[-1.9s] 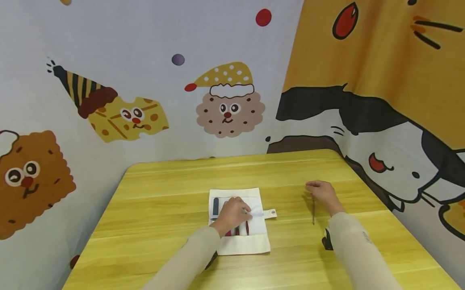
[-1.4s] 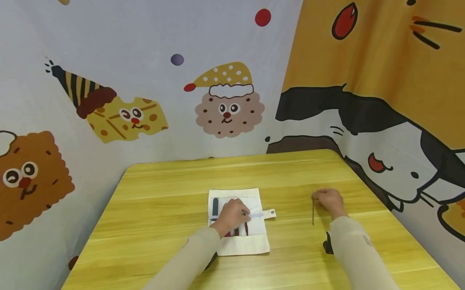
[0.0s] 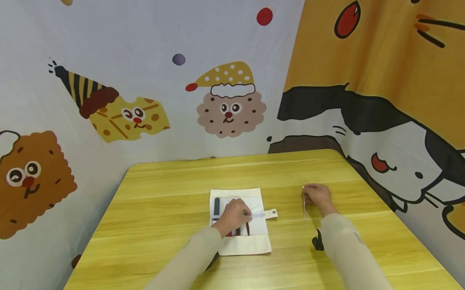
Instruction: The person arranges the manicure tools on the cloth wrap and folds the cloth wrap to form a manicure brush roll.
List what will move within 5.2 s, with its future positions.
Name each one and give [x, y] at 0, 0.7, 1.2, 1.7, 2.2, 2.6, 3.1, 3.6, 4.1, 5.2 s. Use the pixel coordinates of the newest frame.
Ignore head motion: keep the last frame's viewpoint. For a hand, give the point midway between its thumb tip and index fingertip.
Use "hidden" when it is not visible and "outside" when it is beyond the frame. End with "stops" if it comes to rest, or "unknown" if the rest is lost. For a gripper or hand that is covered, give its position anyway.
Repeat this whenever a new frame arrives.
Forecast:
thin metal cuticle pusher: [304, 202] [277, 191] [259, 196] [256, 198] [254, 204] [253, 209] [255, 216] [255, 222] [255, 222] [244, 200]
white cloth tool wrap: [240, 222] [240, 222] [239, 222] [239, 222] [240, 222] [240, 222] [239, 222] [239, 222] [238, 222] [234, 216]
left hand: [253, 219] [253, 219] [252, 219] [253, 219] [252, 219] [251, 218] [251, 218] [251, 218] [231, 193] [196, 220]
right hand: [306, 189] [282, 177] [264, 179] [259, 184] [255, 190] [254, 192] [254, 199] [254, 205] [273, 203] [251, 179]

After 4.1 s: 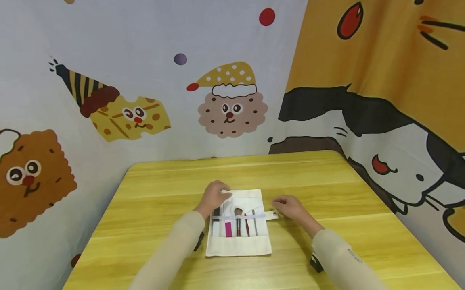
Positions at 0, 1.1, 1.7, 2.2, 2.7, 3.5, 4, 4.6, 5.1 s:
thin metal cuticle pusher: [255, 222] [244, 201] [245, 200] [238, 196] [233, 193] stops
white cloth tool wrap: [238, 222] [234, 216] [233, 215] [232, 211] [230, 209] [230, 208] [227, 201] stops
left hand: [232, 194] [196, 220] [201, 206] [201, 210] [200, 213] [205, 228] [198, 216] [203, 201] [213, 208]
right hand: [274, 203] [252, 179] [274, 206] [266, 194] [259, 194] [254, 225] [254, 204] [255, 191] [247, 200]

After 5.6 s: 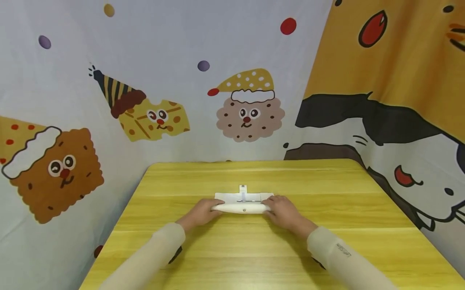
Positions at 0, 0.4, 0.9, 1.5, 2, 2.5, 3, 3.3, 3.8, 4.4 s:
white cloth tool wrap: [243, 204] [245, 213] stops
left hand: [225, 209] [223, 208] [229, 204] [241, 207] stops
right hand: [264, 209] [266, 206] [266, 203] [253, 197] [249, 200] [248, 199] [247, 201] [247, 202] [244, 204] [244, 204]

